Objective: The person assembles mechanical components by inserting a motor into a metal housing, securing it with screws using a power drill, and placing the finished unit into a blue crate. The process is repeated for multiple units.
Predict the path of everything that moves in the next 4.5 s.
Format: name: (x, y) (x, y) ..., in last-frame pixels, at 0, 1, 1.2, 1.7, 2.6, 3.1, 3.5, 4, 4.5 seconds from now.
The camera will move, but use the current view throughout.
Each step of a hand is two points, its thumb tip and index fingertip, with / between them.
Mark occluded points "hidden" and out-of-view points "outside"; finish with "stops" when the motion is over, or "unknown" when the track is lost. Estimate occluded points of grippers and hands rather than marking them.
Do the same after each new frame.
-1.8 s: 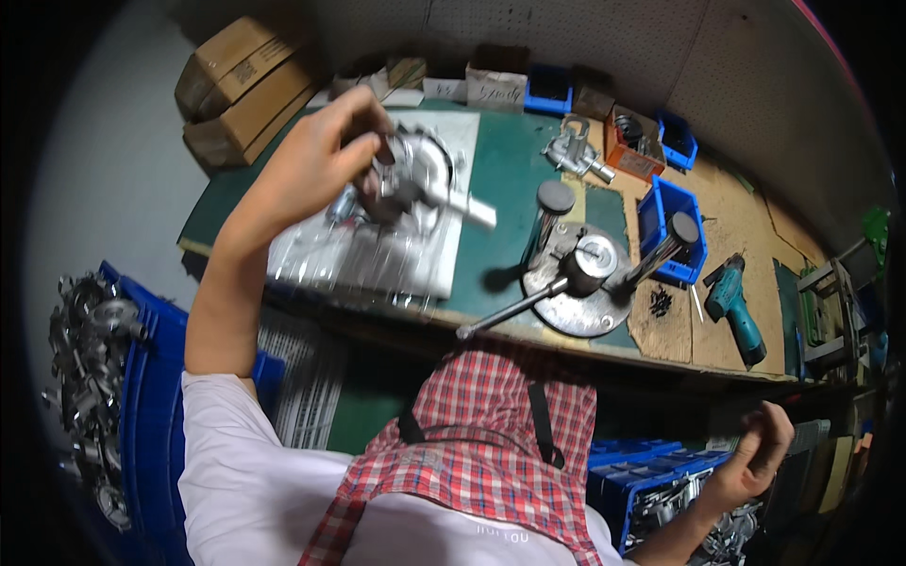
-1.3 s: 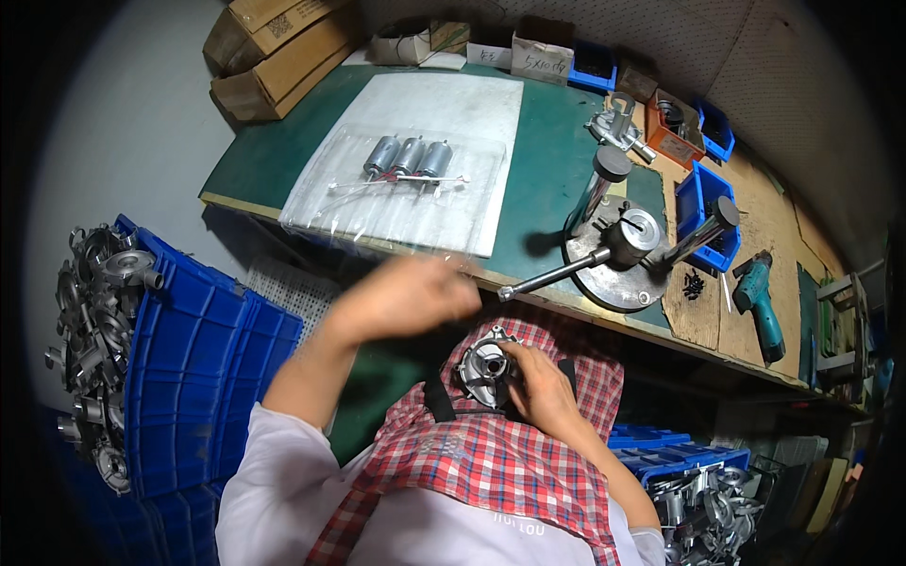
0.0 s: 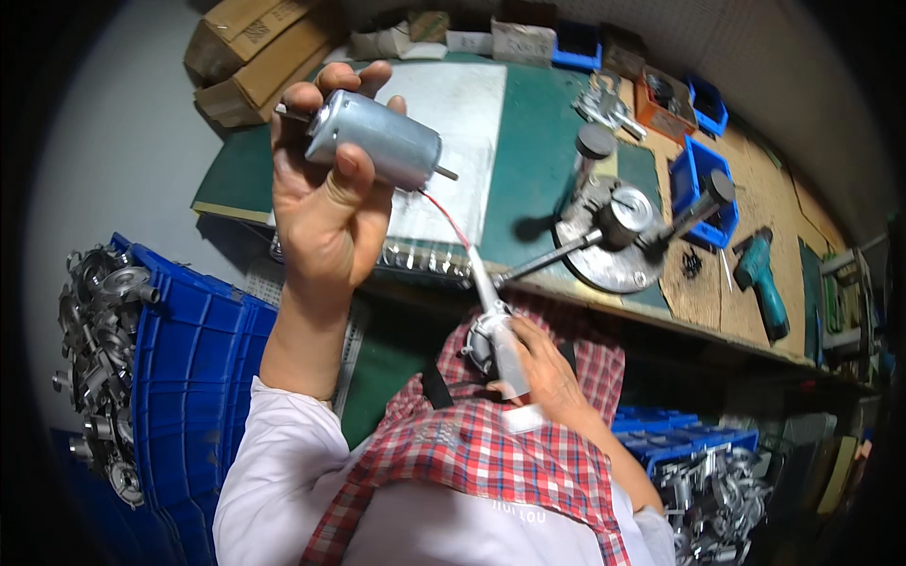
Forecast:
round cast metal housing: (486, 344) (517, 351) (514, 339) (513, 380) (600, 352) (553, 361) (536, 358) (377, 347) (447, 331)
silver cylindrical motor with wires: (375, 140) (587, 357) (540, 358) (522, 340) hidden hidden hidden hidden hidden
clear plastic motor tray: (403, 226) (403, 226) (403, 226) (403, 226) (403, 226) (403, 226) (403, 226) (390, 203) (383, 171)
left hand: (354, 156)/(311, 92) (511, 389)/(530, 332) (511, 370)/(537, 335) (535, 368)/(520, 314) (566, 369)/(579, 333) (563, 365)/(572, 339) (545, 346)/(551, 323) (377, 319)/(379, 304) (442, 301)/(446, 289)
right hand: (494, 386)/(497, 337) (586, 373)/(609, 336) (544, 383)/(553, 349) (545, 369)/(555, 345) (606, 357)/(598, 342) (565, 365)/(557, 350) (541, 359)/(534, 350) (445, 283)/(444, 271) (512, 256)/(514, 237)

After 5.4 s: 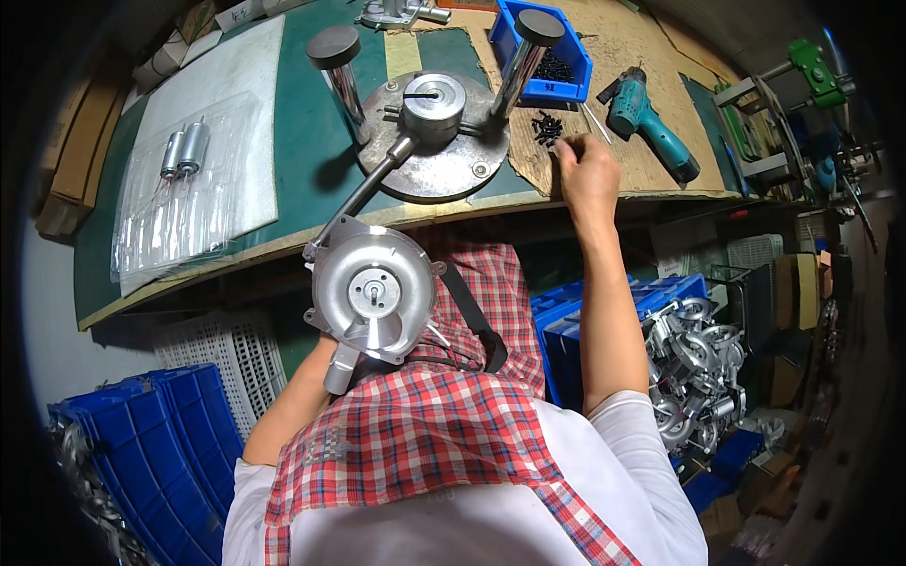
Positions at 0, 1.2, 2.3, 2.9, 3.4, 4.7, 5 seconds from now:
round cast metal housing: (374, 291) (419, 282) (375, 271) (368, 281) (390, 269) hidden hidden
steel fixture lever handle: (360, 197) (360, 197) (360, 197) (360, 197) (360, 197) (360, 197) (339, 178)
small black screw: (553, 144) (430, 279) hidden (378, 270) (401, 256) hidden hidden
left hand: (361, 266)/(371, 251) (415, 260)/(415, 237) (382, 272)/(376, 249) (379, 272)/(368, 243) (391, 271)/(373, 237) unknown
right hand: (559, 143)/(570, 141) (442, 279)/(451, 265) (453, 242)/(464, 223) (555, 145)/(560, 140) (553, 135)/(565, 133) (382, 229)/(371, 209) (328, 198)/(318, 192)

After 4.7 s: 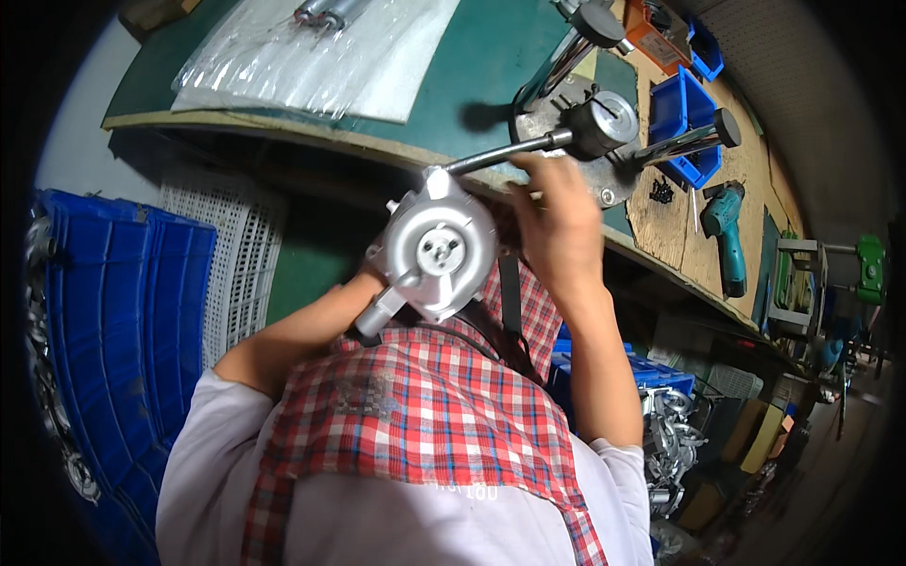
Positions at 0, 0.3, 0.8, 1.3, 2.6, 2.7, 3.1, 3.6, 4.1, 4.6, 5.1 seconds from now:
round cast metal housing: hidden hidden hidden hidden (392, 246) (399, 247) (400, 256) (402, 264) (413, 273) stops
teal cordless drill: (726, 233) (726, 233) (726, 233) (726, 233) (723, 211) (751, 234) (687, 321) (559, 335) (561, 339) (568, 365) (551, 341)
steel fixture lever handle: (498, 156) (488, 124) stops
small black screw: hidden hidden hidden hidden (402, 240) (411, 239) (413, 249) (416, 258) (427, 268) stops
small black screw: hidden hidden hidden hidden (382, 240) (389, 242) (392, 250) (395, 259) (410, 270) stops
small black screw: hidden hidden (653, 193) (612, 214) (393, 259) (402, 259) (403, 269) (406, 277) (417, 285) stops
right hand: (507, 193)/(511, 171) (465, 135)/(460, 123) (656, 196)/(662, 198) (612, 224)/(612, 222) (722, 230)/(744, 212) (738, 239)/(756, 232) (638, 366)/(652, 315) (531, 378)/(530, 356) (538, 379)/(535, 352) (542, 391)/(533, 358) (529, 377)/(529, 331)

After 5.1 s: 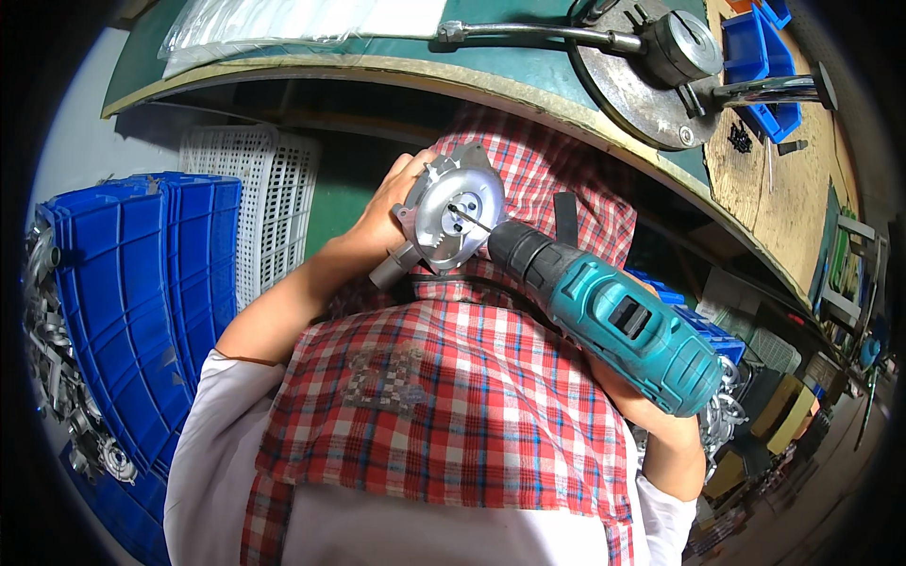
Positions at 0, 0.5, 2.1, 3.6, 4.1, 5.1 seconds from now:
round cast metal housing: (454, 211) (455, 209) (611, 3) outside (688, 2) (690, 5)
teal cordless drill: (617, 317) (618, 312) (836, 340) (808, 224) stops
steel fixture lever handle: (538, 34) (538, 34) hidden hidden (594, 76) (690, 180)
small black screw: (471, 207) (471, 204) outside hidden hidden hidden
small black screw: (453, 208) (452, 205) outside hidden hidden hidden
small black screw: (459, 226) (458, 224) (625, 21) hidden hidden hidden
left hand: (447, 227)/(453, 181) (451, 222)/(452, 166) (613, 33)/outside (679, 50)/(695, 26) (710, 73)/(706, 40) (710, 71)/(699, 43)
right hand: (586, 352)/(591, 299) (582, 354)/(584, 320) (812, 334)/(823, 311) (682, 125)/(695, 130) (501, 95)/(500, 95) (620, 192)/(607, 183)

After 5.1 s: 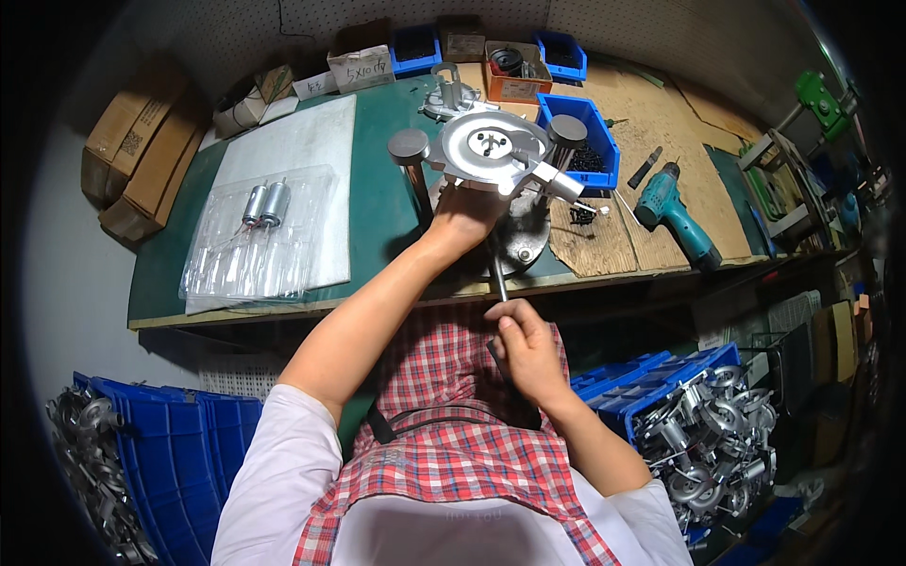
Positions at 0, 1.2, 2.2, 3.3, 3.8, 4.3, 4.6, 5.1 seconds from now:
teal cordless drill: (672, 214) (667, 205) outside (516, 7) (516, 12) outside outside (552, 11)
steel fixture lever handle: (501, 290) (558, 249) stops
left hand: (517, 191)/(504, 175) (505, 207)/(504, 181) (562, 87)/(539, 68) (542, 59)/(512, 33) (539, 50)/(519, 23) (543, 32)/outside (569, 23)/outside (567, 61)/(535, 29)
right hand: (500, 319)/(489, 318) (666, 218)/(692, 198) (591, 55)/(604, 28) (574, 7)/outside (571, 5)/outside (586, 3)/outside outside (594, 19)/outside

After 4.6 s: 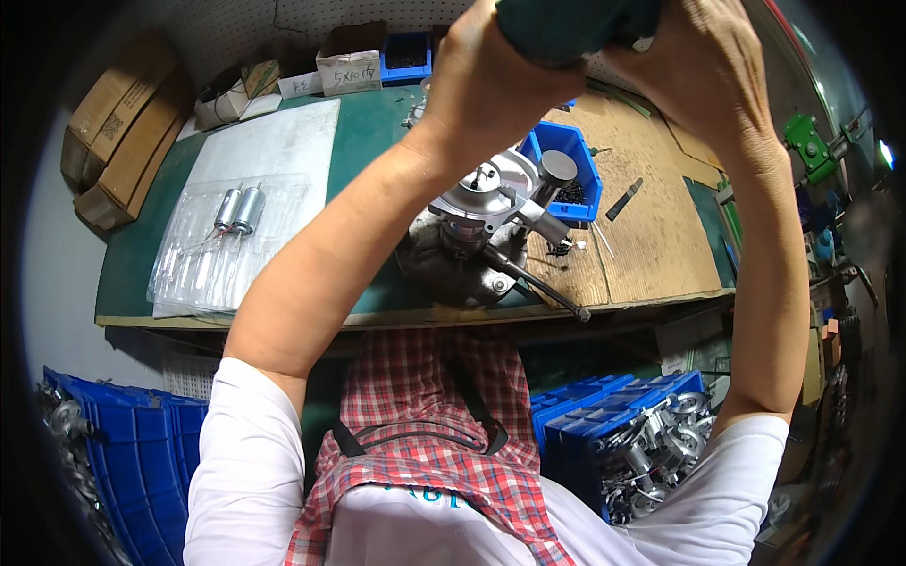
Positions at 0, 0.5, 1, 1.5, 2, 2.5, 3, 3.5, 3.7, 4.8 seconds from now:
teal cordless drill: (569, 28) (569, 45) (574, 45) (574, 48) (569, 52) (560, 44) (555, 46) (549, 55) (530, 52) (538, 55)
left hand: (588, 65)/(559, 21) (576, 101)/(548, 62) (580, 100)/(554, 61) (579, 109)/(561, 73) (579, 108)/(554, 67) (571, 97)/(537, 56) (570, 81)/(562, 28) (557, 111)/(542, 63) (539, 106)/(528, 88) (554, 109)/(532, 98)
right hand: (630, 22)/outside (613, 62)/outside (619, 56)/outside (635, 70)/(649, 21) (628, 65)/(646, 18) (605, 72)/outside (603, 45)/outside (598, 60)/outside (596, 44)/outside (602, 51)/outside

